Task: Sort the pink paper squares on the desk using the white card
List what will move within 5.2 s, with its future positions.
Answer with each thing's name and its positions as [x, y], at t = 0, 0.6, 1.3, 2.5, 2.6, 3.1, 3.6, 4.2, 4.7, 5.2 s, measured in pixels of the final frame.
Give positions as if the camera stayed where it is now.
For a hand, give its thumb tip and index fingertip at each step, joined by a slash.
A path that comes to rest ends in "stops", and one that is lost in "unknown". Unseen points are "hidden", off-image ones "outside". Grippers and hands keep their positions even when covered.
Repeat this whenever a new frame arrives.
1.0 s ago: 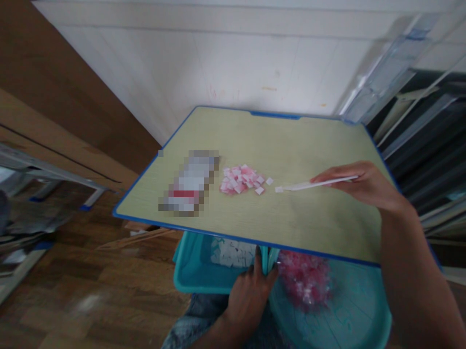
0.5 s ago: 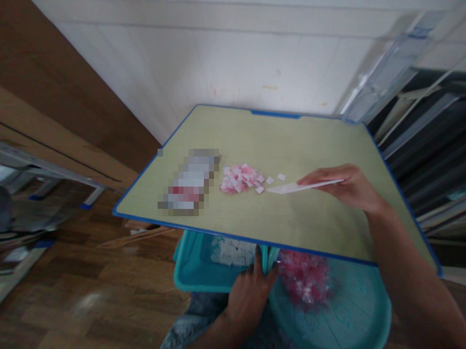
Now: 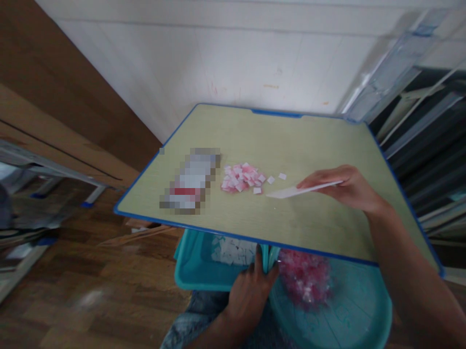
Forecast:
white card: [303, 189] [301, 187] [289, 196] [297, 197] [293, 193] [290, 201] [300, 210] [296, 217] [341, 222] [328, 173]
translucent pink square: hidden [257, 201] [257, 201] [257, 201] [257, 201] [253, 209] hidden hidden hidden [315, 234]
right hand: [315, 194]/[302, 191] [313, 194]/[302, 190] [305, 200]/[292, 196] [310, 199]/[298, 199] [307, 197]/[293, 194] [307, 202]/[296, 198] [317, 203]/[309, 210] [309, 207]/[305, 219] [360, 207]/[348, 219] [337, 175]/[336, 172]

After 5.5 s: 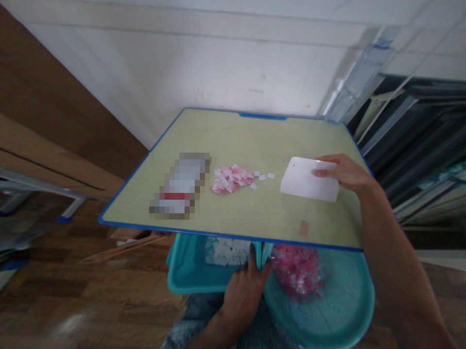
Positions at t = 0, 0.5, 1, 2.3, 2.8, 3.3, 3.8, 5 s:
white card: [311, 179] [312, 205] [318, 219] [293, 178] [280, 191] [282, 187] [281, 189] [247, 214]
small white paper square: [271, 175] [271, 175] [271, 175] [267, 195] [263, 222] [263, 222] [263, 222] [254, 238]
small white paper square: [262, 177] [262, 177] [262, 177] [260, 189] [255, 195] [251, 201] [250, 227] [247, 234]
small white paper square: [253, 186] [253, 186] [253, 186] [252, 186] [247, 214] [243, 221] [243, 221] [237, 235]
translucent pink square: [304, 228] [305, 234] [307, 246] hidden hidden hidden hidden hidden
right hand: [316, 175]/[309, 167] [317, 199]/[309, 190] [324, 216]/[315, 204] [300, 175]/[298, 173] [287, 186]/[284, 181] [289, 181]/[285, 175] [286, 184]/[282, 179] [254, 206]/[253, 203]

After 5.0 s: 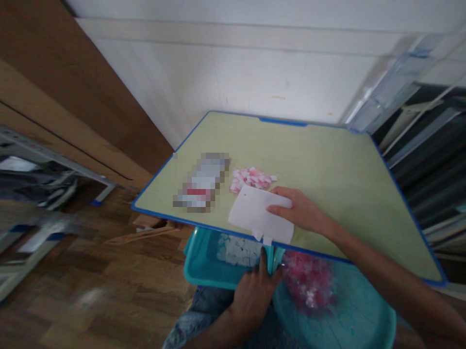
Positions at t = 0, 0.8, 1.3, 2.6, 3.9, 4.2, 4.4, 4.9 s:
white card: [262, 215] [245, 213] [290, 169] [312, 188] [314, 196] [318, 197] [321, 203] [325, 191]
small white paper square: [267, 240] [258, 245] hidden hidden hidden hidden hidden hidden
small white paper square: hidden hidden hidden hidden [280, 214] [281, 215] [285, 222] [288, 204]
right hand: [270, 208]/[268, 206] [253, 207]/[250, 202] [298, 167]/[299, 165] [321, 188]/[312, 185] [323, 198]/[314, 195] [328, 200]/[320, 196] [331, 204]/[321, 202] [337, 195]/[329, 193]

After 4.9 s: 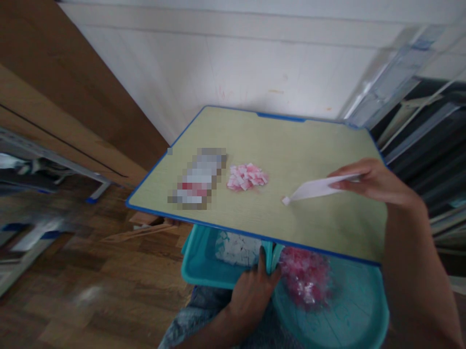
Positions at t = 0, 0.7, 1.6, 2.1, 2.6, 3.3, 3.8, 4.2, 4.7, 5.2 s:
white card: [323, 187] [320, 192] [327, 173] [314, 181] [262, 222] [268, 205] [275, 196] [291, 193] [286, 191] [289, 185]
small white paper square: [286, 201] [286, 205] [289, 182] [279, 183] [262, 199] [235, 223] hidden hidden hidden hidden
right hand: [335, 191]/[326, 189] [333, 194]/[324, 192] [337, 176]/[332, 172] [323, 183]/[311, 183] [283, 224]/[265, 228] [275, 203]/[270, 203] [286, 199]/[277, 196] [302, 190]/[294, 192] [295, 190]/[283, 190] [300, 187]/[285, 187]

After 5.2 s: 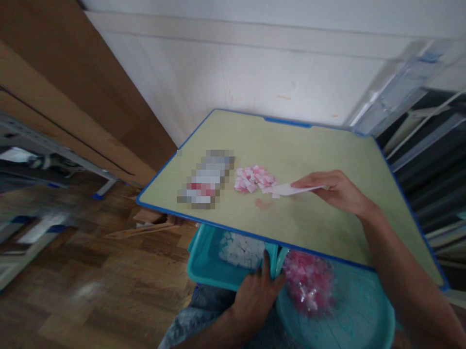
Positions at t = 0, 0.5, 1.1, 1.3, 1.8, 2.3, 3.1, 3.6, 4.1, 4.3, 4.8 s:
white card: [296, 189] [302, 200] [317, 205] [322, 198] [318, 187] [307, 181] [321, 187] [317, 189] [322, 188] [326, 198] [307, 192]
small white paper square: [276, 195] [285, 197] [293, 202] [294, 201] [289, 193] [287, 194] [285, 197] [285, 197] [285, 197] [285, 197] [281, 199]
translucent pink square: [262, 204] [274, 206] stops
right hand: [307, 191]/[292, 190] [326, 197]/[307, 202] [331, 200]/[319, 209] [337, 193]/[327, 200] [344, 187]/[323, 189] [330, 186]/[308, 184] [343, 185]/[323, 186] [338, 187]/[318, 188] [343, 186]/[324, 188] [344, 190]/[329, 196] [335, 192]/[312, 195]

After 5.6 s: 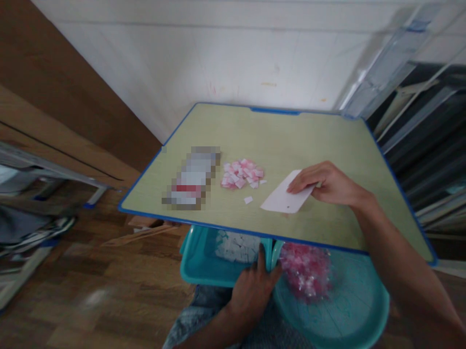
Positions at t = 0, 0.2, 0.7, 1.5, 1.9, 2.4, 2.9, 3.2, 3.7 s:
white card: [290, 192] [297, 190] [304, 199] [345, 182] [338, 216] [342, 223] [350, 235] [355, 242] [342, 211]
translucent pink square: [278, 210] [281, 212] [297, 220] [323, 232] [326, 237] [328, 242] hidden hidden hidden
right hand: [319, 188]/[295, 196] [325, 185]/[301, 192] [329, 192]/[309, 204] [349, 177]/[339, 173] [338, 211]/[328, 206] [344, 218]/[332, 209] [364, 239]/[339, 217] [371, 249]/[344, 231] [354, 209]/[348, 187]

